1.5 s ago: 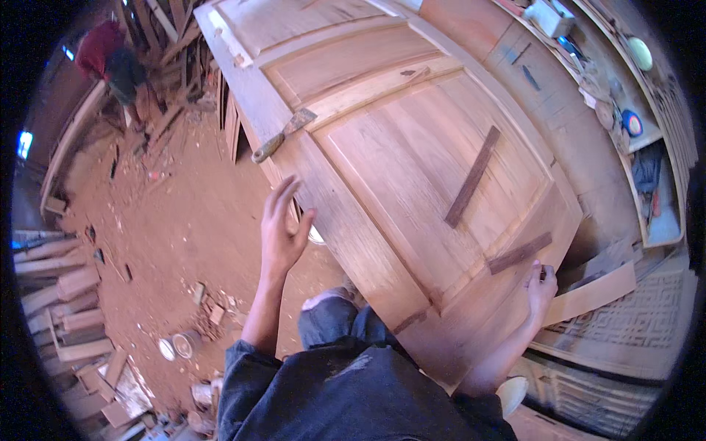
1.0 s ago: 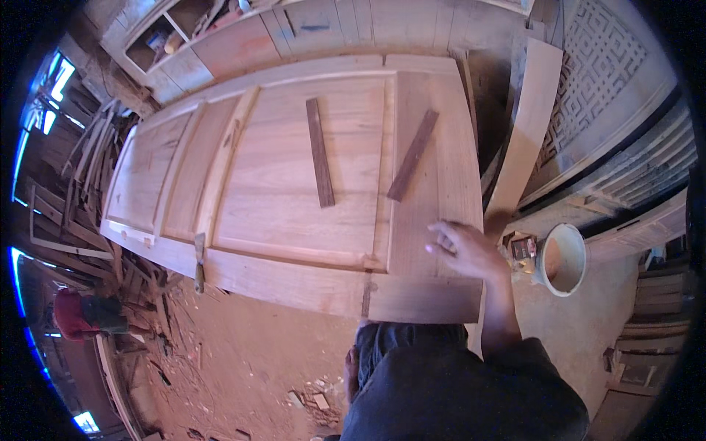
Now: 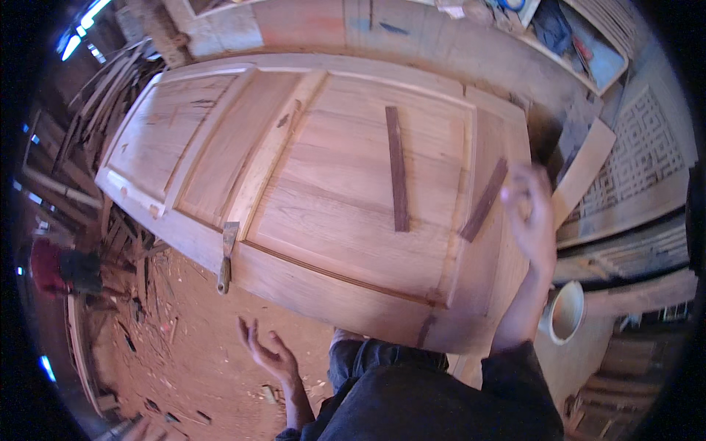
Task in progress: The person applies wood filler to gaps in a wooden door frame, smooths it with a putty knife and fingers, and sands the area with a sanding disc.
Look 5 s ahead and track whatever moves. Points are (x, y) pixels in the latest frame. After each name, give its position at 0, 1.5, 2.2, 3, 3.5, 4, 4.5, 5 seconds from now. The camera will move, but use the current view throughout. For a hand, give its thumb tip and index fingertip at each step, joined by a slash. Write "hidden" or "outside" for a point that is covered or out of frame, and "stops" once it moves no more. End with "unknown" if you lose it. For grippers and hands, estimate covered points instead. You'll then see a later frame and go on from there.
small white glue bottle: hidden hidden (507, 168) (477, 158) (470, 161) stops
left hand: (271, 332)/(250, 321) (209, 262)/(204, 255) (202, 242)/(203, 240) (192, 241)/(195, 238) stops
right hand: (505, 191)/(514, 170) outside (509, 163)/(506, 160) (474, 154)/(474, 159) (469, 157)/(471, 160) (466, 156)/(471, 159) (465, 158)/(469, 162) (469, 157)/(474, 160)

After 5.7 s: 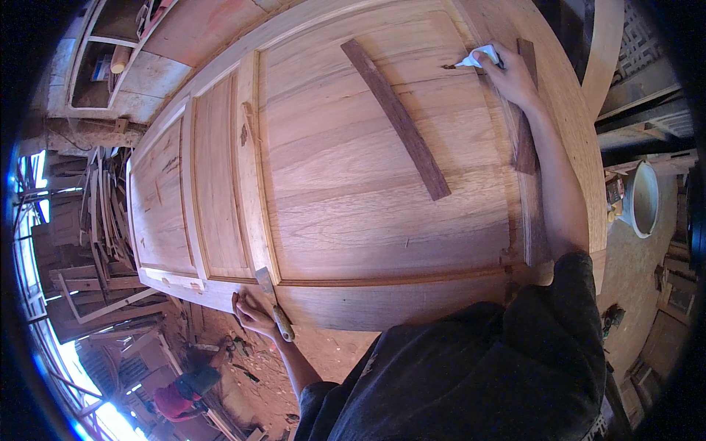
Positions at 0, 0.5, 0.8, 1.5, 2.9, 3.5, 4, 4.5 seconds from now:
small white glue bottle: (482, 57) (484, 56) (487, 55) (490, 55) (494, 57) stops
right hand: (475, 54)/(480, 54) (477, 53)/(483, 50) (480, 51)/(485, 51) (482, 52)/(489, 49) (486, 54)/(494, 52) stops

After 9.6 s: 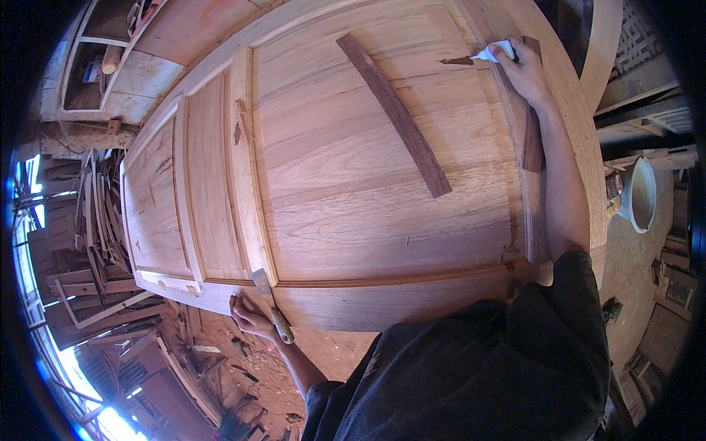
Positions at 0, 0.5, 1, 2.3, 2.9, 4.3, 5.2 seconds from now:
small white glue bottle: (498, 52) (472, 46) (469, 49) (476, 45) (530, 24) (585, 211) (584, 213)
left hand: (232, 309)/(232, 297) (232, 310)/(232, 300) (232, 308)/(232, 298) (232, 308)/(233, 297) (234, 302)/(235, 291) (243, 298)/(234, 288) (249, 296)/(244, 282)
right hand: (491, 47)/(496, 47) (466, 44)/(472, 46) (462, 47)/(471, 45) (472, 41)/(476, 40) (535, 29)/(526, 22) (582, 215)/(588, 209) (575, 216)/(584, 209)

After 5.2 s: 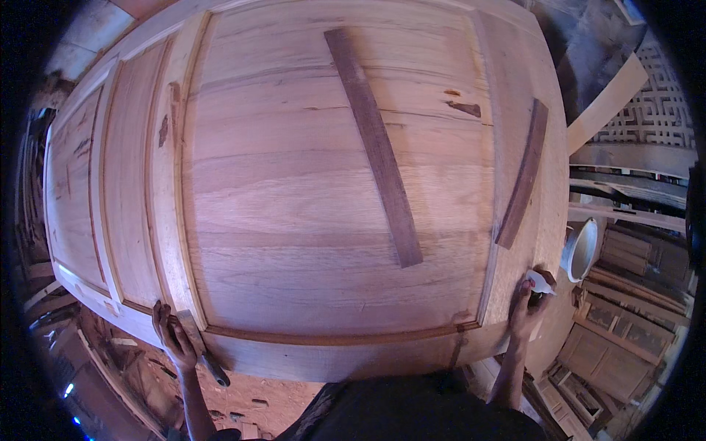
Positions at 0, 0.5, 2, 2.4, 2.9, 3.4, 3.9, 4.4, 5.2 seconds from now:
small white glue bottle: (538, 283) (539, 279) (538, 275) (529, 286) (426, 273) (426, 283) (426, 283) (426, 283) (192, 277)
left hand: (174, 327)/(165, 307) (174, 324)/(168, 305) (174, 309)/(171, 299) (172, 307)/(171, 297) (166, 300)/(156, 281) (164, 303)/(162, 287) (172, 309)/(165, 297) (184, 313)/(174, 302) (188, 313)/(179, 303)
right hand: (528, 282)/(537, 275) (530, 277)/(539, 267) (524, 269)/(539, 255) (516, 279)/(522, 274) (410, 270)/(421, 248) (499, 294)/(515, 278) (537, 298)/(546, 293) (451, 303)/(481, 264) (209, 264)/(205, 248)

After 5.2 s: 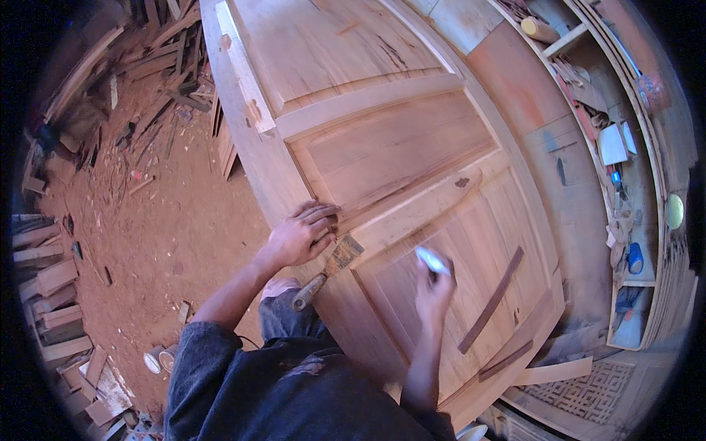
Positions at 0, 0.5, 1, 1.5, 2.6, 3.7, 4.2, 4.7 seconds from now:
small white glue bottle: (432, 261) (378, 175) stops
putty knife: (328, 272) (328, 272) (328, 272) (335, 270) hidden (513, 323) (516, 320) (518, 310)
left hand: (334, 240)/(333, 225) (333, 238)/(334, 227) (331, 234)/(330, 222) (330, 231)/(322, 223) (387, 273)/(389, 266) (433, 310)/(434, 300) (524, 307)/(537, 283) (523, 312)/(533, 294)
right hand: (421, 261)/(426, 252) (367, 180)/(378, 176) (324, 270)/(344, 257) (306, 296)/(328, 264) (467, 412)/(466, 409) (508, 332)/(516, 321) (510, 331)/(518, 319) (512, 318)/(515, 314)

